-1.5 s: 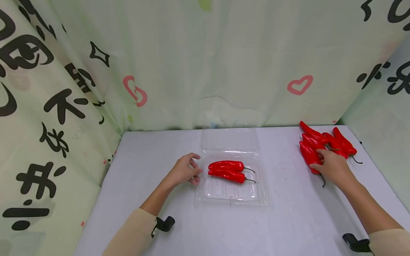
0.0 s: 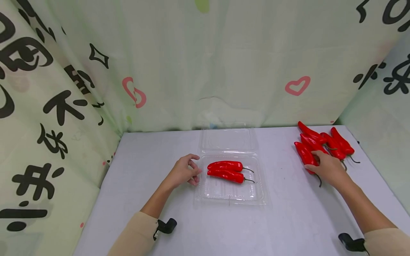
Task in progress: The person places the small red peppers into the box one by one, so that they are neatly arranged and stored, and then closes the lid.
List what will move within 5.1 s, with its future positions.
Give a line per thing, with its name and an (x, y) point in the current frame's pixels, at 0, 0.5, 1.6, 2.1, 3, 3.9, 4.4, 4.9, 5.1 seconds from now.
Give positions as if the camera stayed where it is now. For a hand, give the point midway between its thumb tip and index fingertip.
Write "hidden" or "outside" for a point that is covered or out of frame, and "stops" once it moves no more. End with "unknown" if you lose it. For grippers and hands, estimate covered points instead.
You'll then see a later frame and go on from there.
small red pepper: (306, 156) (305, 156) (302, 154) (294, 149) (278, 150) (252, 150) (242, 153) (234, 159) (231, 162)
right hand: (313, 162) (313, 161) (309, 159) (302, 155) (285, 155) (261, 154) (249, 157) (242, 162) (240, 166)

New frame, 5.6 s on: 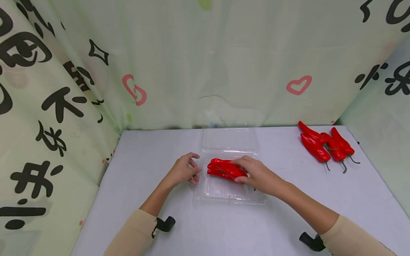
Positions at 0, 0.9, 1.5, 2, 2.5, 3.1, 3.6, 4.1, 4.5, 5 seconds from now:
small red pepper: (229, 169) (225, 179) (225, 181) (224, 182) stops
right hand: (238, 172) (234, 181) (236, 183) (236, 184) (236, 186) (236, 186) (237, 186) (237, 185) (239, 185) (245, 178)

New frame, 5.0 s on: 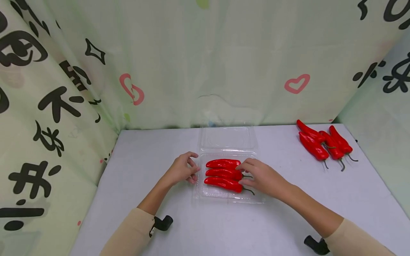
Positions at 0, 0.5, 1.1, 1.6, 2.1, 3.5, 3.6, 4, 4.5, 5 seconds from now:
right hand: (243, 177) (260, 166) (283, 156) (300, 148) (319, 148) stops

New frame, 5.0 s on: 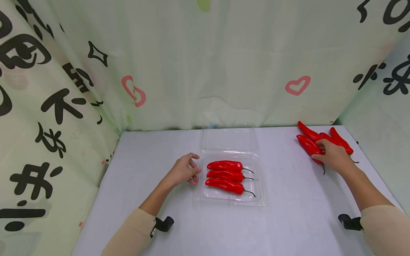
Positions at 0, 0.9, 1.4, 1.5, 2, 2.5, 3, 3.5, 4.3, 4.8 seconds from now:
small red pepper: (311, 148) (310, 148) (308, 147) (307, 147) (300, 145) (289, 145) (276, 145) (263, 147) (244, 157) (233, 168)
right hand: (318, 152) (318, 152) (315, 151) (315, 151) (307, 150) (296, 150) (283, 149) (271, 150) (253, 160) (241, 169)

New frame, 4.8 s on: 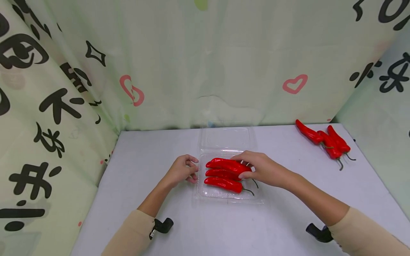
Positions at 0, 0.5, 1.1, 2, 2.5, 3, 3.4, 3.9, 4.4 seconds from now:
small red pepper: (231, 166) (226, 176) (223, 184) (220, 190) stops
right hand: (240, 168) (235, 178) (232, 185) (228, 190) (227, 191) (230, 190) stops

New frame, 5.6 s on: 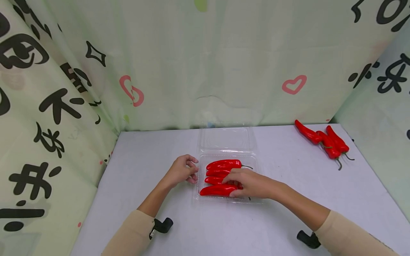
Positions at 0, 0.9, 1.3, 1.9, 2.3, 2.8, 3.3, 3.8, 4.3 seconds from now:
right hand: (232, 190) (232, 191) (233, 191) (234, 191) (234, 191) (236, 186) (246, 175) (260, 164) (276, 152)

